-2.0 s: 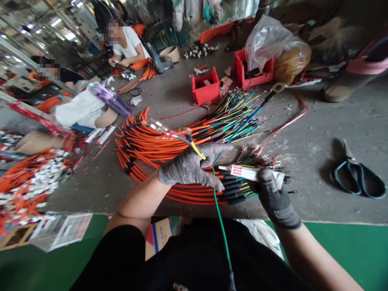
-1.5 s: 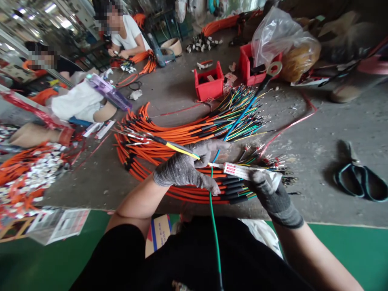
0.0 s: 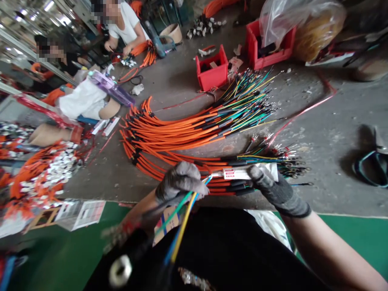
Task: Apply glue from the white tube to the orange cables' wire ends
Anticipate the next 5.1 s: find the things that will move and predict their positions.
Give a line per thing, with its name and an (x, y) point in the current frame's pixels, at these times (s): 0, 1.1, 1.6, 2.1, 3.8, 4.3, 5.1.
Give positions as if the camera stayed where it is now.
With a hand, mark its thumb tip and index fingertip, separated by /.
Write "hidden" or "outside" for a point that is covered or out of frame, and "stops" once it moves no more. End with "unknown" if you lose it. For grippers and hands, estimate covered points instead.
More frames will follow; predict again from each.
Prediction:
white glue tube: (242, 174) (245, 154) (297, 152) (288, 169) (275, 172) (265, 139) (239, 141)
orange cable with colored wires: (203, 181) (216, 136) (206, 151) (227, 151) (221, 164) hidden hidden
orange cable with colored wires: hidden hidden hidden hidden hidden (214, 135) (218, 152)
left hand: (204, 194)/(207, 190) (219, 136)/(228, 129) (207, 155)/(205, 151) (228, 155)/(230, 153) unknown
right hand: (249, 166)/(255, 181) (255, 149)/(257, 161) (308, 134)/(293, 167) (310, 153)/(284, 171) (287, 157)/(260, 166) (277, 138)/(256, 141) (247, 131)/(234, 141)

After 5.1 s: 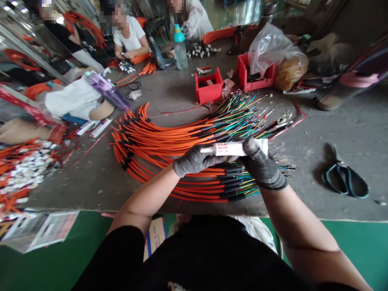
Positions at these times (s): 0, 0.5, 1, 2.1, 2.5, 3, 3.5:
white glue tube: (235, 149) (224, 174) (211, 191) (221, 174) (217, 174) (220, 170) (217, 181)
orange cable with colored wires: (215, 158) (216, 152) (214, 163) (184, 164) (192, 151) (191, 151) (191, 190)
left hand: (219, 162)/(221, 158) (222, 147)/(218, 153) (226, 156)/(216, 162) (188, 203)/(199, 154) (205, 135)/(199, 139) (204, 130)/(198, 139) (194, 226)/(197, 229)
right hand: (242, 140)/(230, 149) (233, 171)/(225, 150) (220, 191)/(214, 180) (223, 179)/(222, 186) (218, 178)/(222, 184) (221, 175)/(220, 182) (216, 172)/(227, 187)

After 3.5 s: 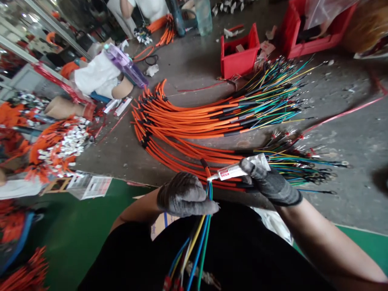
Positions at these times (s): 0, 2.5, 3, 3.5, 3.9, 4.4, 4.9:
white glue tube: (239, 170) hidden hidden (295, 132) (325, 135) (271, 166) (259, 174)
orange cable with colored wires: (209, 176) (232, 150) hidden hidden hidden hidden hidden
orange cable with colored wires: hidden hidden (214, 77) (237, 150) (251, 140) (245, 143) (247, 147)
left hand: (210, 213)/(213, 216) (239, 145)/(236, 146) (229, 72)/(231, 84) (240, 153)/(241, 154) (253, 150)/(252, 151) (255, 144)/(241, 150) (256, 144)/(242, 148)

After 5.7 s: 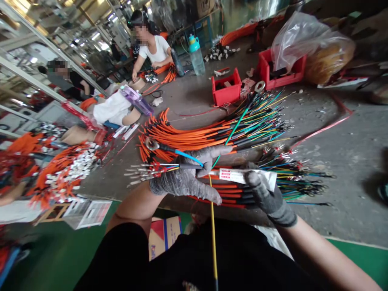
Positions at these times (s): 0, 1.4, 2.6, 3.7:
white glue tube: (242, 177) (237, 178) (236, 185) (278, 169)
orange cable with colored wires: (208, 171) (214, 151) (205, 190) (221, 164)
left hand: (225, 205)/(231, 157) (228, 129)/(224, 138) (208, 220)/(213, 224) (213, 170)/(211, 165)
right hand: (250, 175)/(244, 187) (237, 180)/(239, 187) (237, 177)/(247, 197) (288, 157)/(269, 174)

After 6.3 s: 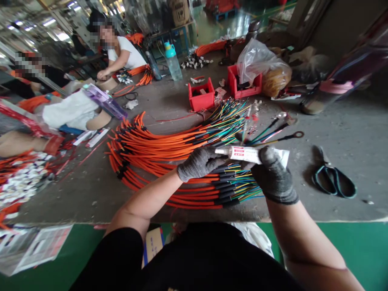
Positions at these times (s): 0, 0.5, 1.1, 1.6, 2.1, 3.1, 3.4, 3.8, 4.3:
white glue tube: (252, 154) (252, 171) (237, 187) (229, 192) (227, 192) (220, 181) (224, 183) (220, 179) (218, 191)
orange cable with colored wires: (219, 159) (229, 149) (221, 160) (217, 165) (199, 166) (185, 168) (192, 159) (190, 159) (191, 200)
left hand: (225, 161)/(225, 160) (244, 150)/(244, 147) (226, 158)/(218, 164) (222, 161)/(214, 166) (212, 171)/(209, 166) (203, 203)/(196, 158) (204, 146)/(200, 150) (204, 145)/(199, 150) (191, 228)/(198, 232)
right hand: (262, 147)/(245, 150) (266, 165)/(242, 152) (254, 180)/(234, 160) (240, 190)/(224, 170) (232, 196)/(228, 186) (223, 185)/(218, 190) (224, 186)/(223, 191) (224, 184)/(221, 189) (218, 186)/(224, 192)

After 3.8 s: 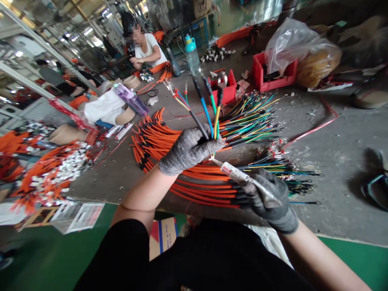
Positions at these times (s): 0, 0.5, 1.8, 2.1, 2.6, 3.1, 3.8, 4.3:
white glue tube: (242, 177) (238, 191) (285, 172) (286, 183) hidden hidden (250, 172) (272, 176)
orange cable with colored wires: (212, 154) (209, 195) (209, 162) (224, 166) (227, 169) hidden hidden hidden
orange cable with colored wires: hidden hidden hidden hidden hidden (218, 150) (222, 152) (223, 166)
left hand: (229, 140)/(221, 146) (208, 223)/(216, 228) (205, 169)/(204, 160) (224, 173)/(223, 168) (235, 174)/(235, 164) (225, 157)/(227, 154) (226, 156)/(224, 149) (222, 177)/(225, 162)
right hand: (248, 183)/(242, 188) (238, 185)/(244, 191) (298, 159)/(272, 165) (300, 165)/(275, 170) unknown

